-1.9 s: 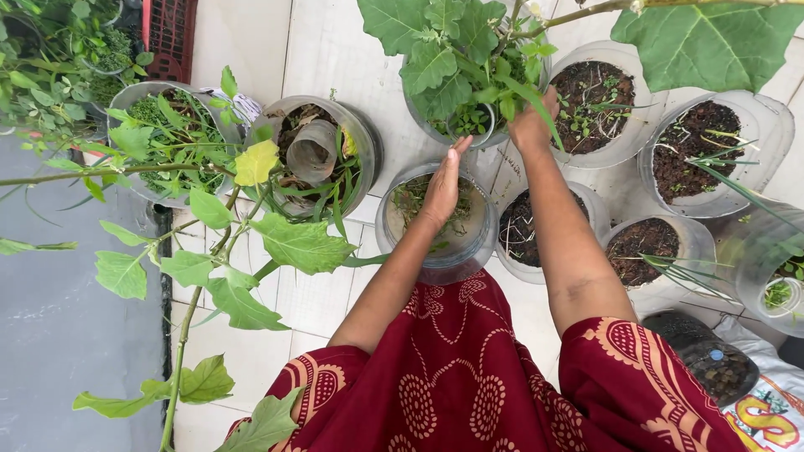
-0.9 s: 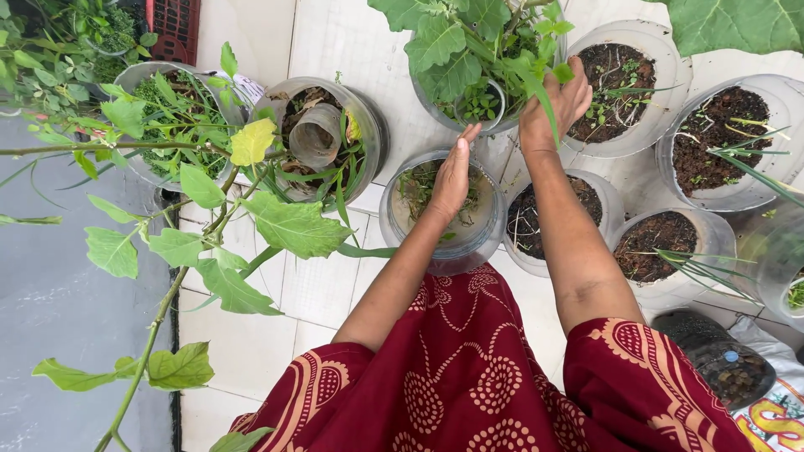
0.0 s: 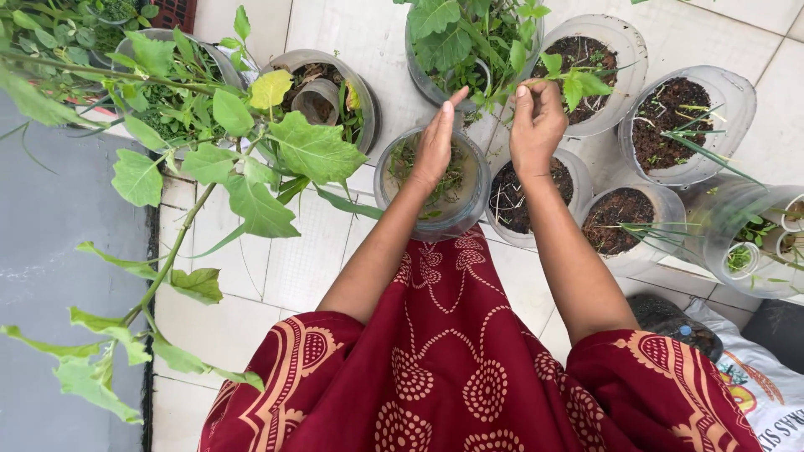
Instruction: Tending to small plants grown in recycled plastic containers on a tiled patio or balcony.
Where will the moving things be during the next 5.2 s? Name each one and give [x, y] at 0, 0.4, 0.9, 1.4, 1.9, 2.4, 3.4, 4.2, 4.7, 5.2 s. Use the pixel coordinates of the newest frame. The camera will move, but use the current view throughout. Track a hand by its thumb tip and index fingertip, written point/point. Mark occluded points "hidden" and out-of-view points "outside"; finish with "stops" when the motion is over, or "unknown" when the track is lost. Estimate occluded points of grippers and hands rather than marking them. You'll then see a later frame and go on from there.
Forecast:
leafy branching weed: [553, 83] [527, 141] [475, 174] [436, 185] stops
clump of small round-leaved weeds: [469, 77] [469, 77] [469, 77] [469, 77] [469, 77] [469, 77] [469, 77] [447, 88] [464, 76] [473, 70]
left hand: [445, 102]/[464, 87] [438, 158]/[464, 146] [424, 184]/[442, 169] [433, 165]/[450, 152] [451, 106]/[465, 100] [452, 74]/[467, 69] [435, 58]/[448, 54] [429, 60]/[442, 54] [458, 76]/[455, 51] [462, 69]/[463, 56]
right hand: [523, 86]/[523, 91] [504, 164]/[505, 167] [460, 203]/[463, 202] [465, 193]/[470, 178] [506, 99]/[510, 88] [485, 66]/[494, 57] [474, 53]/[472, 45] [453, 69]/[452, 68] [470, 51]/[475, 47] [477, 48]/[481, 52]

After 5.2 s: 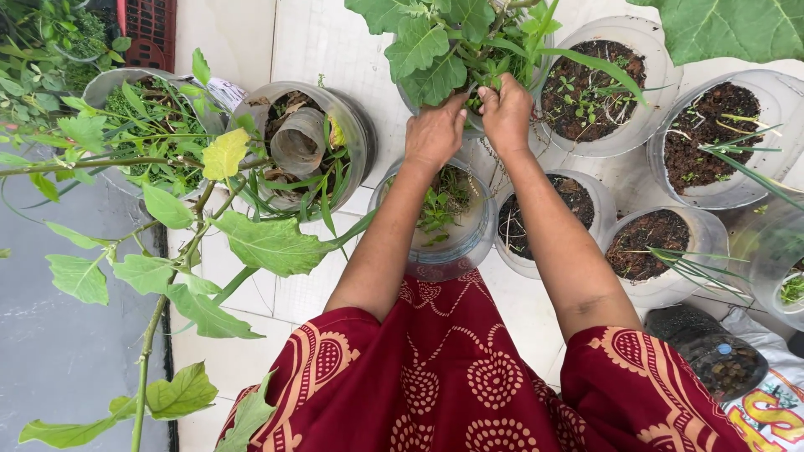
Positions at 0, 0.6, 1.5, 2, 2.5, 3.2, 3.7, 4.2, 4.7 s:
clump of small round-leaved weeds: [479, 98] [492, 91] [504, 117] [503, 183] [481, 256] [468, 277] hidden hidden hidden
left hand: [464, 113]/[465, 96] [465, 122]/[460, 102] [459, 160]/[457, 129] [445, 217]/[446, 187] [445, 262]/[449, 238] [462, 292]/[466, 265] [489, 268]/[491, 240] [491, 178]/[492, 153] [482, 139]/[483, 108]
right hand: [481, 87]/[485, 91] [485, 88]/[488, 93] [501, 124]/[504, 124] [496, 193]/[496, 191] [472, 272]/[475, 267] [465, 296]/[469, 278] [504, 258]/[508, 242] [525, 157]/[528, 145] [533, 92]/[539, 70]

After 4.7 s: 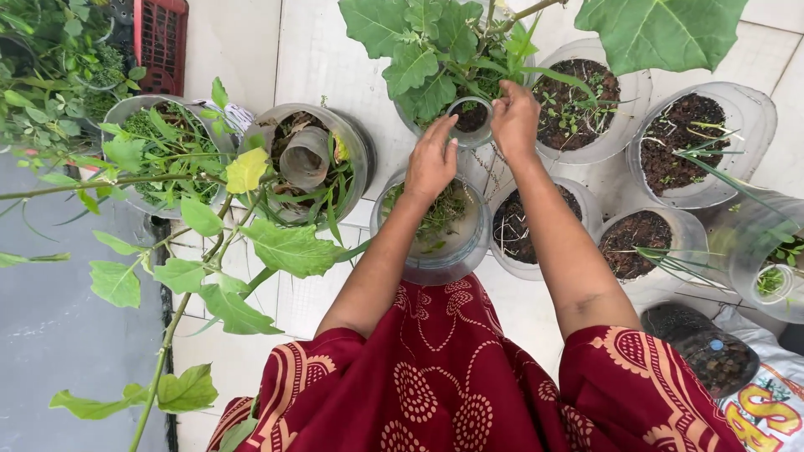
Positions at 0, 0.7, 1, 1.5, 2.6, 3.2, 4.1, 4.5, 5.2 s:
long-bladed grass weed: [520, 63] [514, 54] [514, 59] [509, 68] [516, 106] [523, 104] [537, 88] [532, 124] [478, 205]
left hand: [453, 140]/[453, 114] [456, 143]/[458, 115] [457, 146]/[460, 120] [456, 149]/[460, 121] [495, 113]/[507, 95] [501, 112]/[505, 97] [475, 128]/[495, 90] [495, 148]/[492, 136] [471, 228]/[467, 217]
right hand: [498, 100]/[502, 81] [501, 96]/[497, 89] [499, 102]/[497, 102] [502, 104]/[496, 101] [500, 119]/[502, 108] [512, 113]/[510, 101] [513, 106]/[516, 105] [506, 152]/[512, 150] [547, 262]/[556, 249]

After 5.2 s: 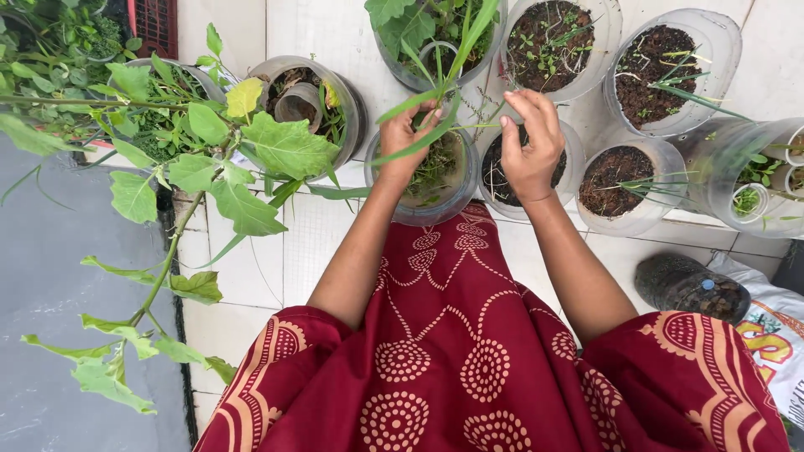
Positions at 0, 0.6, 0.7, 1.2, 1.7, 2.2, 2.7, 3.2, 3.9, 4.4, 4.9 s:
long-bladed grass weed: [445, 90] [427, 138] [422, 144] [412, 156] [412, 160] [419, 168] [413, 161] [412, 162] [411, 142] stops
left hand: [439, 111]/[435, 101] [417, 157]/[411, 151] [414, 163]/[409, 157] [399, 176]/[394, 170] [400, 185]/[396, 181] [396, 187]/[391, 160] [410, 167]/[410, 152] [396, 161]/[390, 150] [413, 157]/[414, 139] [438, 138]/[437, 117] [452, 94]/[453, 76]
right hand: [507, 119]/[510, 95] [469, 151]/[494, 126] [464, 143]/[490, 116] [426, 167]/[423, 161] [431, 175]/[431, 167] [419, 179]/[431, 150] [415, 183]/[419, 181] [425, 172]/[428, 145] [427, 167]/[429, 157] [441, 159]/[442, 145] [455, 128]/[455, 112]

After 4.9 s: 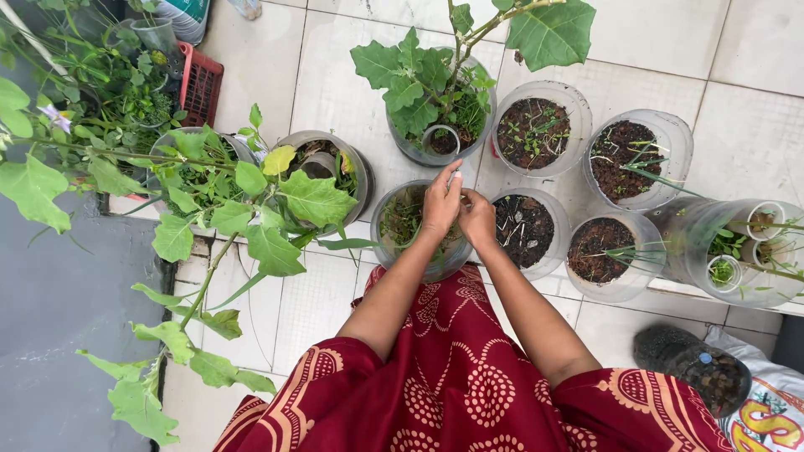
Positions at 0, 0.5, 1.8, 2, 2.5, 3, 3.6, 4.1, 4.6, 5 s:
broad-leaved weed seedling: [480, 83] [480, 83] [471, 89] [473, 88] [478, 88] [500, 96] [504, 162] [488, 226] [472, 251] [453, 245]
left hand: [458, 175]/[459, 161] [454, 133]/[457, 122] [444, 121]/[443, 103] [444, 122]/[443, 104] [444, 125]/[441, 106] [454, 130]/[456, 106] [454, 207]/[464, 177] [432, 274]/[444, 250] [437, 299]/[446, 277] [423, 278]/[431, 261]
right hand: [461, 203]/[460, 189] [465, 134]/[470, 122] [462, 96]/[462, 97] [465, 93]/[465, 95] [469, 92]/[469, 95] [484, 103]/[481, 103] [482, 173]/[478, 175] [467, 247]/[465, 248] [457, 280]/[460, 276] [445, 273]/[446, 270]

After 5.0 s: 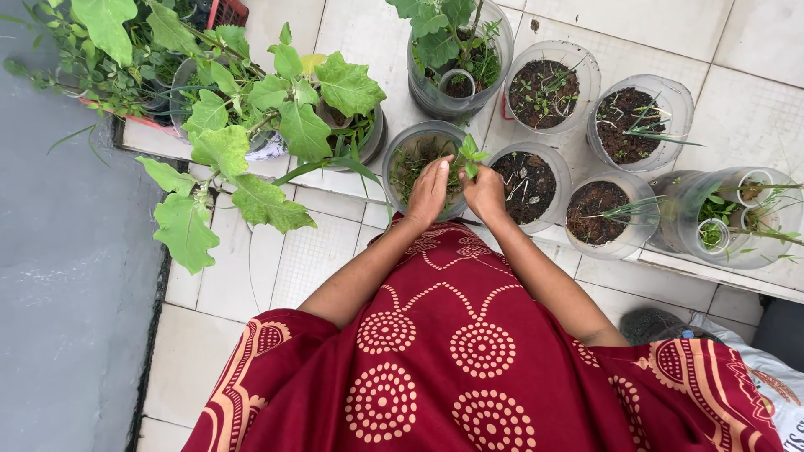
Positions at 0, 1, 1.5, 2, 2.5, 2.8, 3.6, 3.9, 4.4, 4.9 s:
broad-leaved weed seedling: [470, 157] [388, 151] stops
thin green weed sprig: hidden hidden hidden [484, 35] [482, 42] [483, 44] [481, 37] [483, 32] [501, 13] [518, 12]
left hand: [443, 162]/[450, 156] [448, 88]/[457, 83] [466, 45]/[469, 38] [466, 50]/[463, 33] [461, 45]/[461, 32] [460, 47]/[461, 35] [459, 49]/[459, 38] [457, 47]/[458, 36] [458, 46]/[460, 35] [488, 72]/[486, 56]
right hand: [462, 173]/[463, 172] [467, 119]/[468, 110] [483, 56]/[483, 46] [476, 58]/[486, 41] [479, 54]/[476, 57] [479, 54]/[477, 60] [477, 56]/[480, 49] [487, 41]/[488, 38] [512, 16]/[511, 17] [523, 11]/[524, 13]

